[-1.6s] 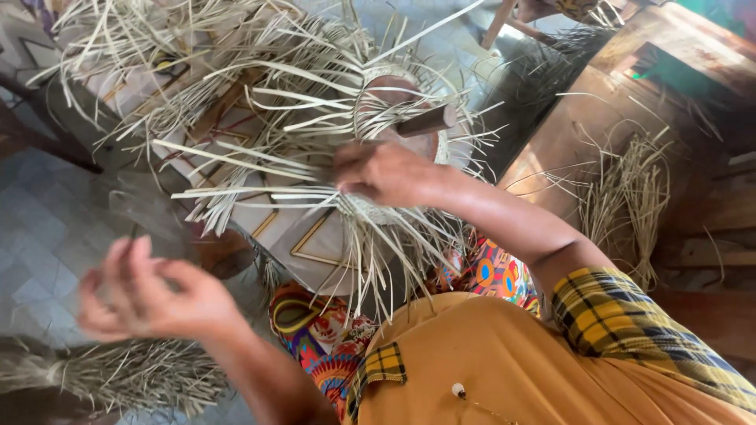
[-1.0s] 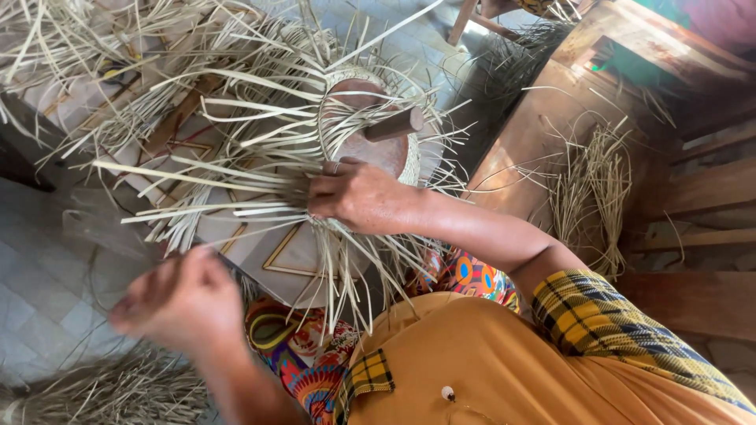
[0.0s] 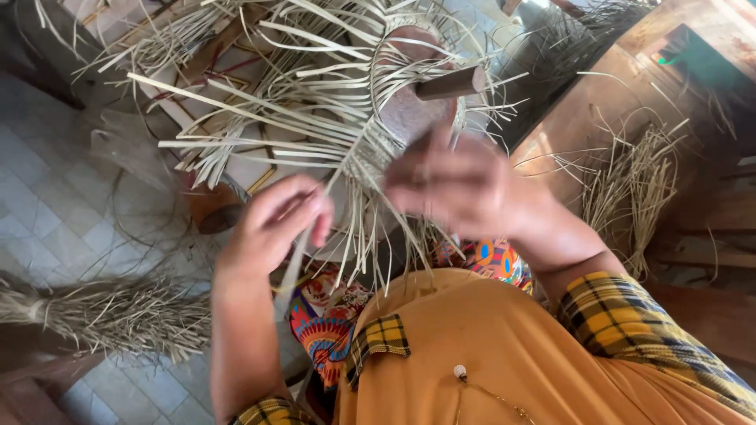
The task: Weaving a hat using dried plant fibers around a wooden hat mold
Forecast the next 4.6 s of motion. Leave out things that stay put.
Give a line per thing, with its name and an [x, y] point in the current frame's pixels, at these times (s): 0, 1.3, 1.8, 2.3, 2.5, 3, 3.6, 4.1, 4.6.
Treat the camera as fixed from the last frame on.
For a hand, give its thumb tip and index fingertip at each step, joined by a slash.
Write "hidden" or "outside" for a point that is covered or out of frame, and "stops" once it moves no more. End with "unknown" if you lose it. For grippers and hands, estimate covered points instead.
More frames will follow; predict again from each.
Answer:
partly woven straw hat on wooden mold: [408, 118] [413, 121] [417, 127] [413, 134] [418, 132] [419, 134] [426, 125] stops
left hand: [319, 199]/[327, 208] [341, 176]/[341, 166] [348, 182]/[349, 174] [397, 196]/[394, 194] [406, 206]/[408, 197] [334, 183]/[329, 180] [360, 174]/[364, 174] [377, 188]/[378, 179] [377, 184]/[379, 179]
right hand: [403, 211]/[386, 204] [370, 124]/[371, 129] [375, 90]/[378, 104] [388, 100]/[392, 113] [385, 101]/[396, 116] [381, 74]/[385, 76] [457, 99]/[480, 79] [459, 97]/[477, 79] [410, 111]/[415, 104]

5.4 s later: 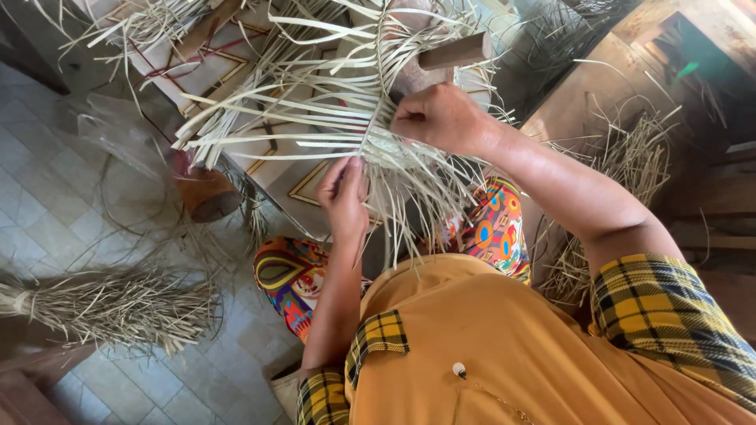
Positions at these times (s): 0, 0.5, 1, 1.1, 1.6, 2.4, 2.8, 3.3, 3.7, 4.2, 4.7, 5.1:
left hand: [357, 162]/[355, 151] [363, 167]/[364, 157] [364, 172]/[364, 163] [367, 175]/[362, 162] [353, 172]/[357, 165] [361, 167]/[365, 167] [368, 169]/[363, 157] [366, 166]/[355, 156] [363, 161]/[362, 156] [368, 166]/[358, 156] [370, 169]/[364, 161] [369, 162]/[365, 148]
right hand: [400, 132]/[405, 135] [403, 145]/[398, 105] [372, 151]/[365, 143] [368, 167]/[356, 151] [355, 160]/[350, 155] [370, 164]/[366, 158] [365, 159]/[354, 148] [372, 166]/[367, 168] [375, 162]/[367, 167] [352, 154]/[351, 148] [388, 180]/[379, 175] [376, 155]/[378, 147]

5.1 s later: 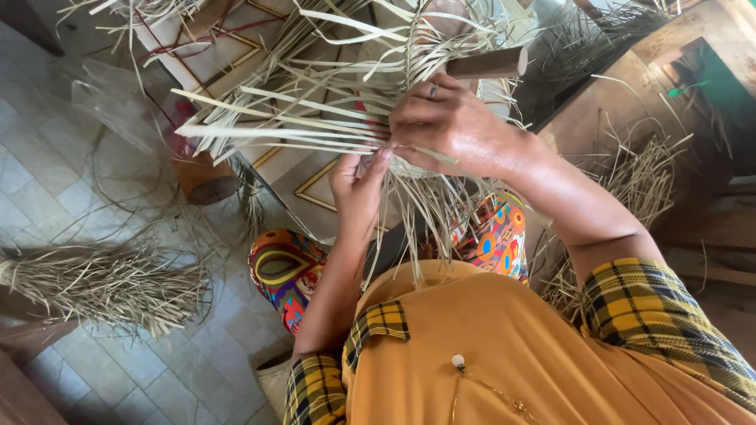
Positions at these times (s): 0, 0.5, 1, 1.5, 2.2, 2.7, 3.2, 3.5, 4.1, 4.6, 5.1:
left hand: [388, 156]/[385, 142] [384, 164]/[382, 152] [385, 156]/[382, 141] [389, 153]/[385, 144] [393, 148]/[394, 141] [394, 153]/[389, 139] [389, 143]/[388, 131] [392, 144]/[392, 136] [397, 143]/[397, 134] [401, 142]/[399, 128] [387, 144]/[387, 133]
right hand: [398, 149]/[402, 141] [368, 146]/[375, 144] [412, 158]/[401, 155] [379, 135]/[382, 131] [416, 150]/[409, 140] [406, 146]/[409, 144] [432, 150]/[421, 117] [412, 148]/[405, 132] [420, 147]/[405, 142] [391, 126]/[390, 119] [408, 146]/[407, 132]

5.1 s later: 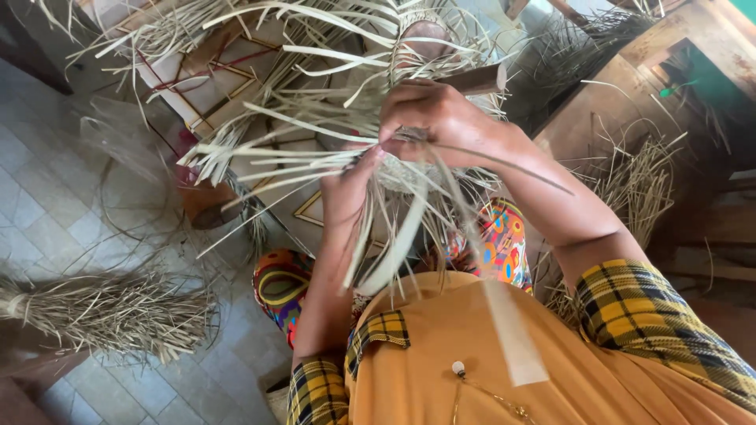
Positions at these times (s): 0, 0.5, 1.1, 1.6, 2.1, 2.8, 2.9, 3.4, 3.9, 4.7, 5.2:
left hand: [374, 157]/[373, 146] [381, 152]/[381, 145] [381, 159]/[376, 145] [376, 151]/[375, 136] [378, 147]/[379, 140] [387, 156]/[380, 155] [390, 153]/[381, 152] [384, 148]/[380, 152] [390, 153]/[385, 146] [385, 140]/[378, 138] [384, 148]/[375, 127]
right hand: [388, 157]/[386, 144] [387, 152]/[386, 139] [374, 125]/[370, 134] [386, 142]/[377, 127] [416, 135]/[400, 123] [358, 141]/[368, 135] [359, 141]/[368, 128] [396, 146]/[395, 145] [385, 141]/[389, 136] [411, 125]/[409, 124] [381, 128]/[384, 122]

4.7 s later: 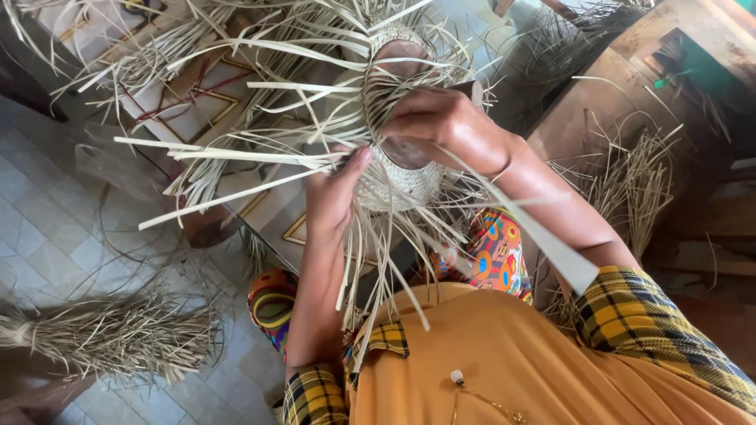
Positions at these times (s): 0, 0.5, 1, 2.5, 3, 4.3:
left hand: [370, 151]/[364, 150] [371, 159]/[361, 138] [368, 154]/[361, 142] [374, 142]/[366, 133] [366, 131]/[363, 121] [361, 147]/[354, 142]
right hand: [391, 137]/[390, 136] [362, 141]/[365, 136] [372, 134]/[367, 129] [383, 120]/[379, 111] [375, 123]/[380, 116] [405, 205]/[334, 175]

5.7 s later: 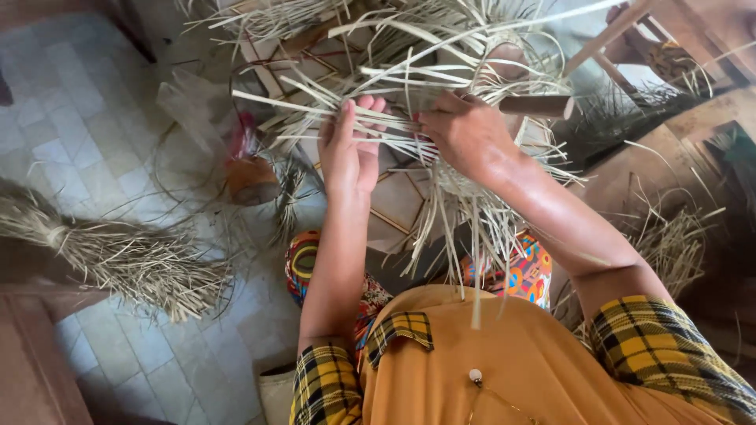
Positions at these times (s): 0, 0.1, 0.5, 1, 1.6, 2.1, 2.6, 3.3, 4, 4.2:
partly woven straw hat on wooden mold: [490, 124] [492, 126] [498, 114] [498, 114] [498, 114] [498, 114] [498, 114] [482, 116] [506, 113] [503, 113]
single long dried fiber strand: hidden hidden hidden [188, 113] [18, 130] [201, 145] [427, 199] hidden hidden hidden
left hand: [345, 105]/[347, 107] [338, 105]/[338, 103] [405, 153]/[380, 111] [219, 101]/[227, 73] [53, 112]/[65, 80] [260, 170]/[275, 178] [360, 209]/[365, 201] [417, 157]/[419, 154] [460, 136]/[453, 128] [460, 139]/[452, 129]
right hand: [427, 127]/[430, 130] [413, 130]/[413, 129] [354, 127]/[364, 132] [323, 141]/[329, 130] [225, 133]/[213, 140] [279, 44]/[271, 40] [614, 195]/[581, 177] [577, 177]/[572, 168] [469, 197]/[468, 193] [471, 134]/[473, 122]

